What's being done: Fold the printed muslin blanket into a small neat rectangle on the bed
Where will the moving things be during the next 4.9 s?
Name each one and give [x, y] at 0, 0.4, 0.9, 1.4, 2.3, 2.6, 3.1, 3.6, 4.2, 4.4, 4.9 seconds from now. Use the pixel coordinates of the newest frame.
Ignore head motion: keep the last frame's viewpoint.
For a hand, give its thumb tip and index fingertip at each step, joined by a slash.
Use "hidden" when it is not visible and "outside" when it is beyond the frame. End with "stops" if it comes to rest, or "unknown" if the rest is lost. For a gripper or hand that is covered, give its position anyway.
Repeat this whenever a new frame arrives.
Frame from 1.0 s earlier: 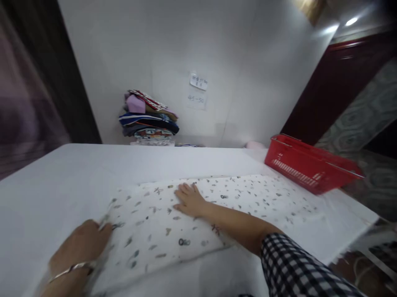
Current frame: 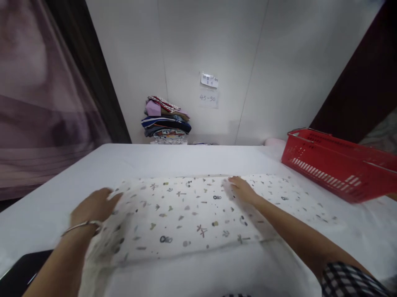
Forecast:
right hand: [229, 185]/[225, 181] [232, 182]/[230, 178] [234, 183]/[234, 181] [234, 180]/[237, 183] unknown

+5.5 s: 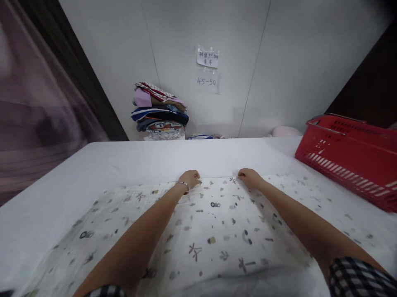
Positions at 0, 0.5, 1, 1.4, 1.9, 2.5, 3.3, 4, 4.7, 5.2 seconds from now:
left hand: [199, 182]/[198, 179] [198, 179]/[201, 176] [212, 189]/[208, 176] [211, 189]/[208, 176] [208, 181]/[208, 175] [210, 178]/[209, 175] [210, 178]/[208, 175] [210, 177]/[208, 175] [209, 178]/[208, 175] [212, 179]/[211, 174]
right hand: [240, 177]/[239, 179] [240, 177]/[237, 175] [236, 187]/[235, 174] [254, 184]/[254, 172] [295, 177]/[291, 172] [319, 185]/[316, 187] [314, 186]/[314, 188] [318, 185]/[316, 186] [300, 173]/[301, 173] [349, 177]/[341, 175]

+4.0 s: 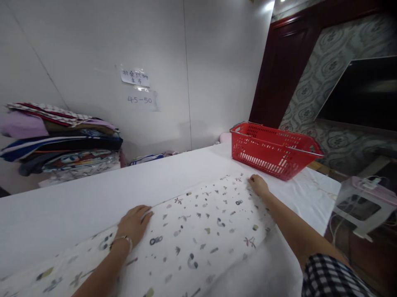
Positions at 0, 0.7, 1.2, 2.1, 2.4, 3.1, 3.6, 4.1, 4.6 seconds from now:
white printed muslin blanket: [172, 255] [173, 256] [173, 255] [173, 258] [173, 257] [174, 258] [173, 252] [182, 243] [183, 243]
left hand: [149, 212]/[150, 208] [149, 213]/[150, 208] [153, 213]/[153, 207] [161, 204]/[159, 208] [162, 205]/[158, 209] [161, 204]/[158, 208] [162, 208]/[159, 202] [180, 240]/[182, 221] [184, 256]/[187, 231]
right hand: [249, 180]/[249, 181] [237, 174]/[238, 173] [255, 171]/[253, 170] [244, 175]/[244, 175] [243, 174]/[241, 172] [237, 171]/[237, 167] [271, 198]/[270, 194] [281, 201]/[279, 199] [244, 202]/[245, 190]

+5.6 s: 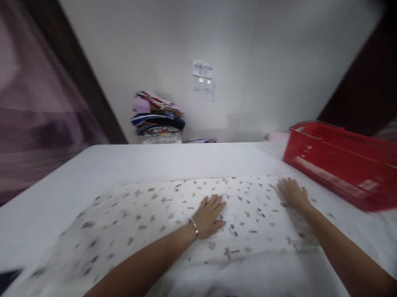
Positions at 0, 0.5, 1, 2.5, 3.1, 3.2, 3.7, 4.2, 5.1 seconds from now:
white printed muslin blanket: [233, 214] [213, 224] [206, 231] [204, 234] [207, 228] [207, 226] [209, 221] stops
left hand: [225, 224]/[227, 205] [203, 256]/[202, 227] outside outside/[7, 289] [80, 239]/[79, 233] [78, 224]/[82, 221] [94, 206]/[93, 208] [89, 206]/[90, 209] [123, 199]/[112, 193]

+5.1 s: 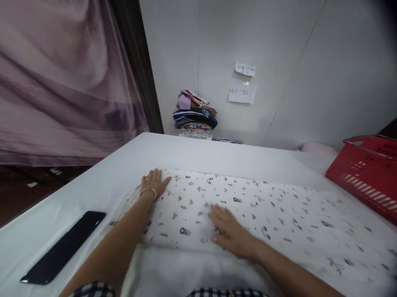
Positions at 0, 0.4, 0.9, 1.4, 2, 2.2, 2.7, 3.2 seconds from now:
right hand: [212, 237]/[208, 212] [240, 191]/[243, 182] [285, 210]/[285, 200] outside outside [377, 244]/[395, 236] [291, 282]/[282, 244] [320, 261]/[315, 236]

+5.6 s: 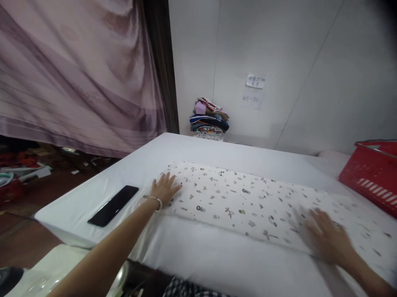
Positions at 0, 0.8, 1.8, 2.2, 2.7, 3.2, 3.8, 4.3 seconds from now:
left hand: [179, 186]/[174, 176] [202, 182]/[197, 172] [197, 166]/[197, 163] [222, 166]/[222, 167] [225, 169]/[224, 170] stops
right hand: [312, 231]/[310, 210] [226, 227]/[223, 206] [264, 175]/[261, 171] [270, 179]/[267, 179] stops

